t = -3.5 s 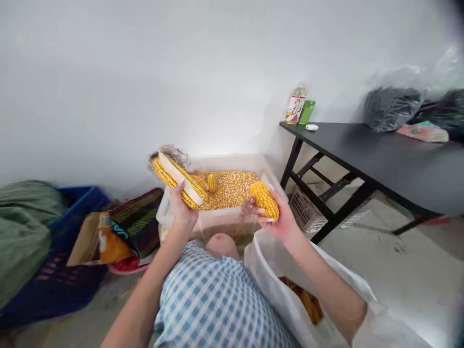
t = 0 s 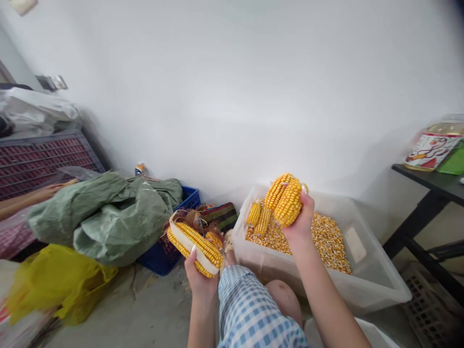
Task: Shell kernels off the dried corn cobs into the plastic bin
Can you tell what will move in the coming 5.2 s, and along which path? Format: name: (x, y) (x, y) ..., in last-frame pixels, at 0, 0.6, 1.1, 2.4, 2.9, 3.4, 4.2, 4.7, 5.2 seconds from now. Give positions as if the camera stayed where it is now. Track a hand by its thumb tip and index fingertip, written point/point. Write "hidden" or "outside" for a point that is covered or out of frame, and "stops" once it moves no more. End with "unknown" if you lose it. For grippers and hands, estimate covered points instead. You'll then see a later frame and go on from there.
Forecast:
large corn cob with husk strip: (194, 247) (210, 247) (213, 248) (224, 255) hidden hidden (251, 249) (250, 248) (244, 256)
short yellow corn cob: (278, 191) (329, 179) hidden (283, 209) stops
short yellow corn cob: (289, 203) (297, 215) hidden hidden (277, 221) stops
tiny stubby corn cob: (214, 240) (226, 243) (228, 243) hidden hidden hidden (278, 247) (269, 246) (275, 252)
left hand: (196, 250)/(200, 238) (213, 252)/(218, 240) (214, 250)/(217, 242) (224, 256)/(230, 250) unknown
right hand: (303, 193)/(290, 186) (271, 218)/(293, 192) unknown

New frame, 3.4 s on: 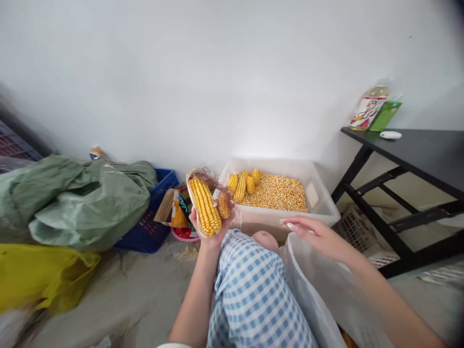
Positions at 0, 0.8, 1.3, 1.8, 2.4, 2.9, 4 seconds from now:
large corn cob with husk strip: hidden (221, 203) (222, 204) (216, 210) (193, 188) (209, 204) hidden
tiny stubby corn cob: hidden (244, 197) (237, 199) (241, 201) (242, 193) (228, 147) (289, 99)
right hand: (295, 229)/(284, 222) (247, 204)/(249, 188) (243, 206)/(250, 198) (239, 210)/(241, 198) (249, 203)/(263, 169) (231, 169)/(271, 127) (293, 122)/(295, 86)

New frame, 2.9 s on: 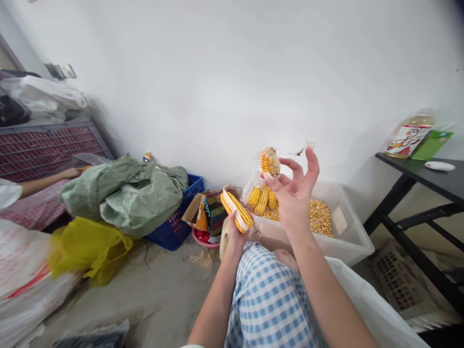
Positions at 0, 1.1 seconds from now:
tiny stubby corn cob: (270, 162) (325, 130)
right hand: (270, 179)/(307, 150) (326, 147)/(331, 122)

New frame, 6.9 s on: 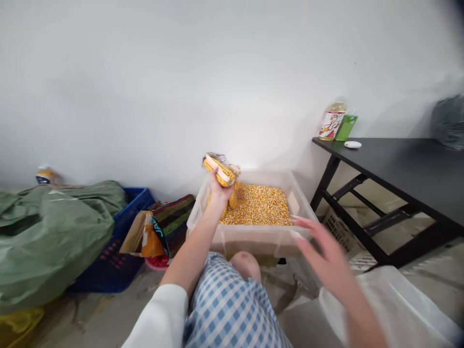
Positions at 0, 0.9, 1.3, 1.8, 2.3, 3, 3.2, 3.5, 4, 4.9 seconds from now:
large corn cob with husk strip: (219, 170) (227, 167) (230, 168) (229, 169) (232, 174) (254, 190) (256, 193) (255, 191) (249, 191) (243, 193)
tiny stubby corn cob: (234, 170) (239, 168) (242, 169) (246, 170) (258, 168) (271, 169) (275, 170) (276, 169) (258, 170) (249, 173)
left hand: (217, 167)/(225, 163) (226, 165)/(233, 162) (231, 169)/(238, 168) (228, 169)/(238, 169) (230, 175)/(240, 175) (255, 196)/(252, 186) (257, 199)/(252, 189) (256, 200)/(249, 189) (249, 199)/(245, 185) (244, 199)/(239, 189)
right hand: (264, 226)/(261, 227) (255, 176)/(251, 181) (241, 171)/(235, 181) (246, 173)/(245, 178) (261, 167)/(253, 174) (273, 165)/(267, 170) (279, 168)/(270, 172) (279, 167)/(271, 173) (257, 173)/(257, 178) (248, 178)/(253, 180)

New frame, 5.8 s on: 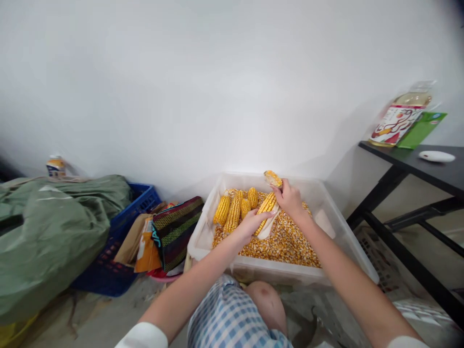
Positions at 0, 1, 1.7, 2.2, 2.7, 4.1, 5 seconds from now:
large corn cob with husk strip: (266, 211) (247, 194) (246, 191) (237, 194) (239, 202) hidden (274, 215)
tiny stubby corn cob: (273, 179) (283, 180) (284, 195) (263, 199) (276, 194) (297, 202) (307, 180)
dry corn husk with silk: hidden (268, 207) (275, 217) (270, 216) (265, 214) hidden (292, 190)
right hand: (275, 185)/(279, 184) (284, 185)/(273, 191) (287, 198)/(277, 208) (261, 206)/(264, 207) (277, 200)/(268, 206) (286, 209)/(284, 202) (313, 176)/(300, 186)

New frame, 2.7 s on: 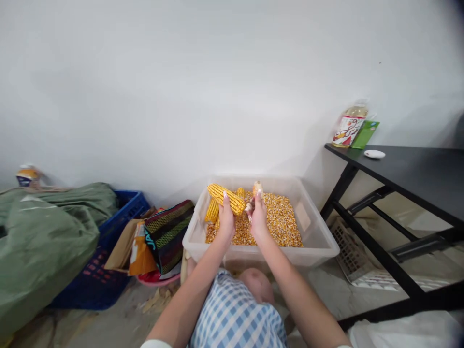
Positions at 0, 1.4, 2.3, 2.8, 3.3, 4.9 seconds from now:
large corn cob with husk strip: (227, 199) hidden (256, 207) (211, 189) (253, 213) hidden
tiny stubby corn cob: (257, 189) (273, 194) (282, 177) (304, 168) (263, 183) hidden
dry corn husk with silk: (249, 207) hidden (271, 186) (295, 182) (267, 201) hidden
right hand: (258, 195)/(251, 201) (264, 200)/(264, 195) (286, 174)/(276, 182) (308, 168)/(297, 173) (265, 182)/(263, 192) unknown

